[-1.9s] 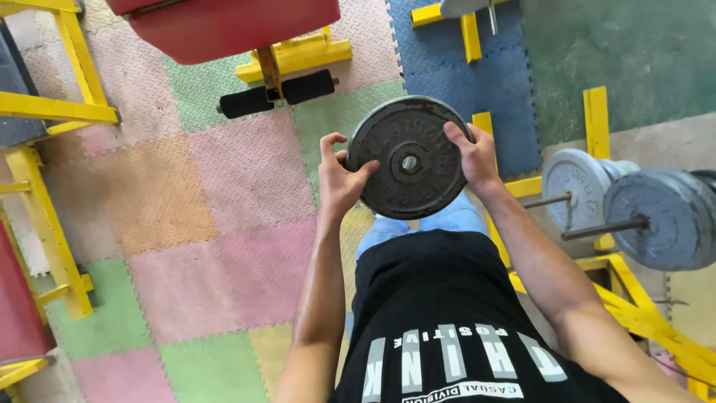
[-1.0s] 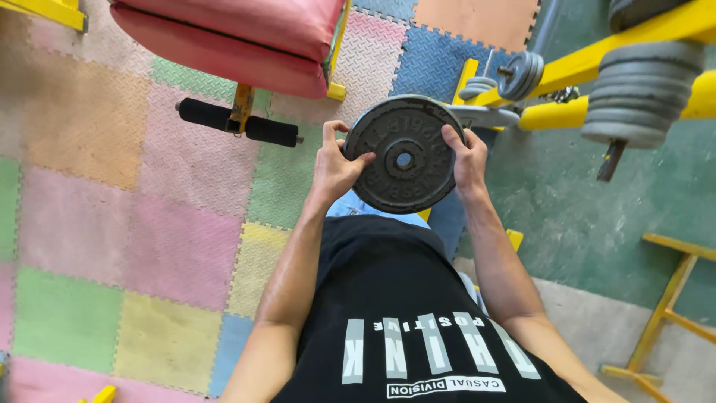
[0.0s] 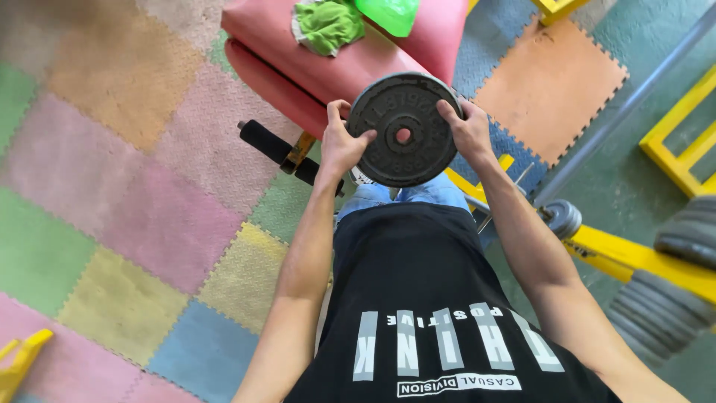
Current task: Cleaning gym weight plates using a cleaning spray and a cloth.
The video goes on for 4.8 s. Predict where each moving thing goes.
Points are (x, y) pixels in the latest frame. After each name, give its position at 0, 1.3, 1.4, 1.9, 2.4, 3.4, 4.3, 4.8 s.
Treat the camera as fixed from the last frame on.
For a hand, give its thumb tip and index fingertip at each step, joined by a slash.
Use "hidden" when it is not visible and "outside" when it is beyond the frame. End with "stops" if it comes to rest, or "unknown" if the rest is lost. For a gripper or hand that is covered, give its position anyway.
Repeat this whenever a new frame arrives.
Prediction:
gray 25 lb weight plate: (403, 132) (384, 84) stops
green spray bottle: (387, 13) (387, 13) (387, 13) (398, 12) (403, 131) (404, 171) (414, 15) (415, 10)
left hand: (374, 135)/(346, 108) (369, 70)/(343, 69) (373, 64)/(347, 60) (394, 47)/(374, 43) (368, 93)/(370, 84) (405, 119)/(399, 123) (411, 5)/(398, 7) (397, 37)/(387, 35)
right hand: (441, 104)/(444, 115) (393, 5)/outside (386, 10)/outside (409, 19)/outside (423, 145)/(395, 109) (435, 37)/(428, 36) (420, 21)/outside (381, 7)/outside

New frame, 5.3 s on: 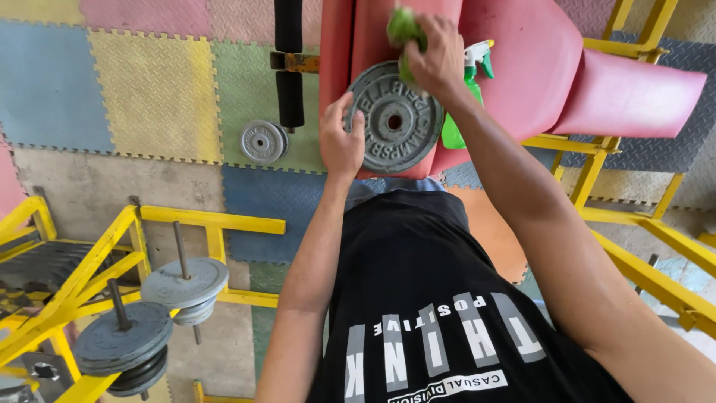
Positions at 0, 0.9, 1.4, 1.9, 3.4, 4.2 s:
green and white cloth: (408, 43) (371, 103) (388, 88) (380, 95) (357, 147) (396, 140)
left hand: (359, 111)/(353, 95) (336, 114)/(340, 101) (338, 118)/(337, 103) (335, 114)/(339, 103) (314, 113)/(325, 102) (353, 135)/(350, 110)
right hand: (413, 44)/(415, 23) (385, 120)/(372, 98) (384, 104)/(384, 85) (382, 119)/(377, 103) (355, 169)/(342, 146) (388, 159)/(395, 140)

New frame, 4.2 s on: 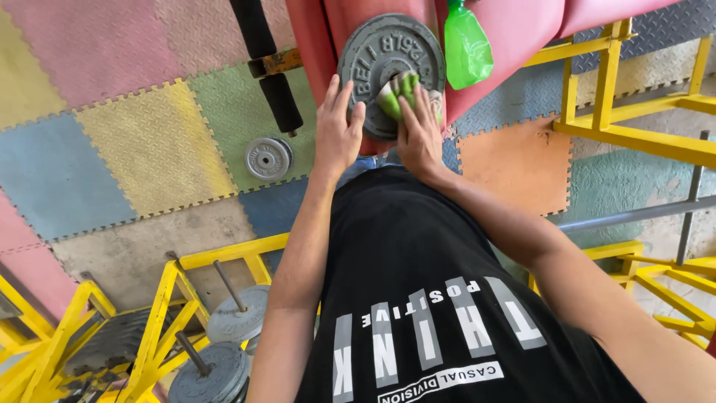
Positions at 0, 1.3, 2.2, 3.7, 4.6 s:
gray 25 lb weight plate: (392, 77) (392, 77) (392, 77) (392, 77) (401, 94)
green and white cloth: (405, 98) (406, 46) (418, 33) (423, 93) (479, 114)
left hand: (362, 107)/(349, 83) (371, 115)/(353, 81) (372, 114)/(355, 81) (405, 135)/(402, 81) (429, 149)/(443, 108)
right hand: (404, 120)/(405, 97) (413, 64)/(405, 38) (420, 51)/(421, 27) (426, 116)/(416, 98) (486, 123)/(485, 108)

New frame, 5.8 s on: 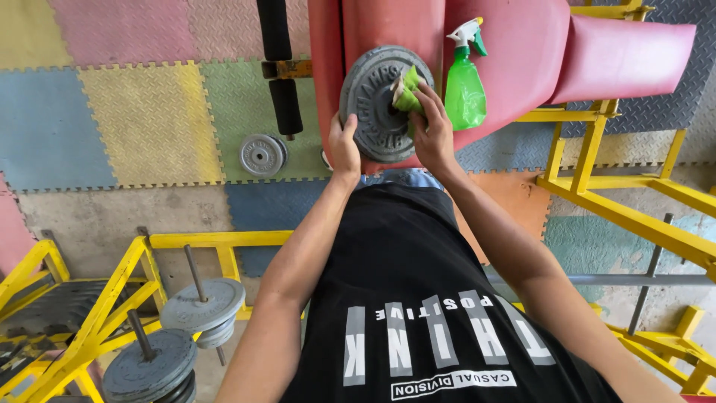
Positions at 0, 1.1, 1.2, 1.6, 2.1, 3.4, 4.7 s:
green spray bottle: (465, 85) (469, 84) (470, 86) (427, 124) (342, 193) (457, 129) (461, 78)
green and white cloth: (407, 92) (474, 67) (474, 72) (436, 112) (429, 115) (476, 112) (383, 109)
left hand: (352, 115)/(353, 103) (446, 96)/(439, 77) (447, 90)/(439, 76) (426, 69)/(426, 68) (361, 146)/(361, 146) (457, 77)/(449, 80) (345, 108)/(325, 89)
right hand: (416, 111)/(417, 91) (458, 88)/(483, 65) (459, 93)/(482, 71) (426, 138)/(436, 97) (422, 119)/(425, 107) (461, 134)/(481, 104) (378, 140)/(363, 110)

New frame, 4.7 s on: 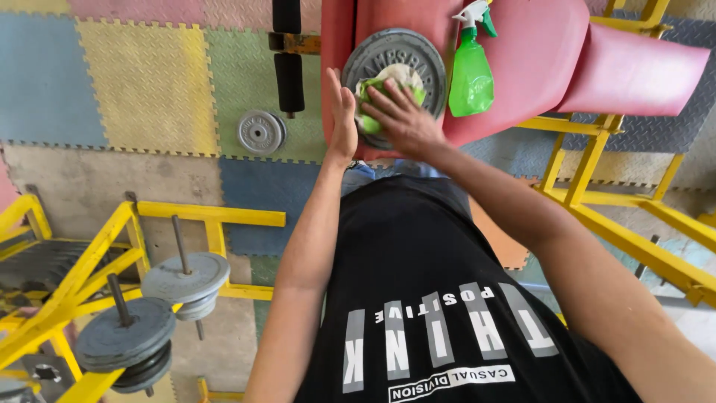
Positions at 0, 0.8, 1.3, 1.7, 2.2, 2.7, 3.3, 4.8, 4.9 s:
green and white cloth: (387, 96) (377, 101) (382, 101) (400, 125) (382, 72) (409, 60) (387, 45) (367, 48) (401, 37)
left hand: (348, 90)/(330, 68) (325, 97)/(325, 68) (323, 99)/(325, 67) (337, 99)/(321, 71) (336, 99)/(320, 71) (341, 99)/(324, 68) (323, 96)/(331, 68) (352, 105)/(338, 67) (357, 106)/(343, 70)
right hand: (378, 128)/(367, 94) (362, 113)/(359, 80) (373, 134)/(360, 102) (398, 158)/(384, 136) (380, 114)/(363, 82) (392, 104)/(386, 63) (373, 69)/(373, 41) (375, 88)/(356, 55) (393, 77)/(389, 39)

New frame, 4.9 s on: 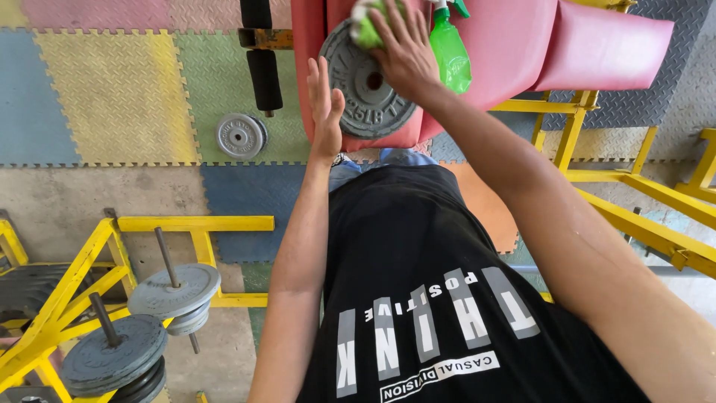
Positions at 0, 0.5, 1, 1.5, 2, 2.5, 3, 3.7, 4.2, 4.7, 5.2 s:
gray 25 lb weight plate: (371, 78) (371, 78) (371, 78) (371, 78) (371, 78) (370, 77) (371, 82) (259, 182) (192, 255) (143, 266) (94, 297)
green and white cloth: (375, 22) (333, 46) (398, 83) (390, 102) outside outside outside outside outside hidden hidden
left hand: (336, 93)/(319, 58) (313, 95)/(291, 59) (324, 108)/(306, 70) (351, 108)/(323, 73) (351, 92)/(311, 74) (346, 83)/(309, 93) (342, 90)/(323, 103) (247, 195)/(244, 197) (193, 274)/(196, 274) (154, 287)/(166, 288) (112, 326)/(130, 314)
right hand: (370, 63)/(363, 24) (325, 75)/(313, 40) (398, 107)/(401, 75) (391, 113)/(399, 93) (416, 22)/outside (396, 51)/(412, 27) (387, 55)/(396, 35) (257, 157)/(258, 133) (182, 230)/(177, 208) (122, 242)/(112, 221) (57, 278)/(58, 263)

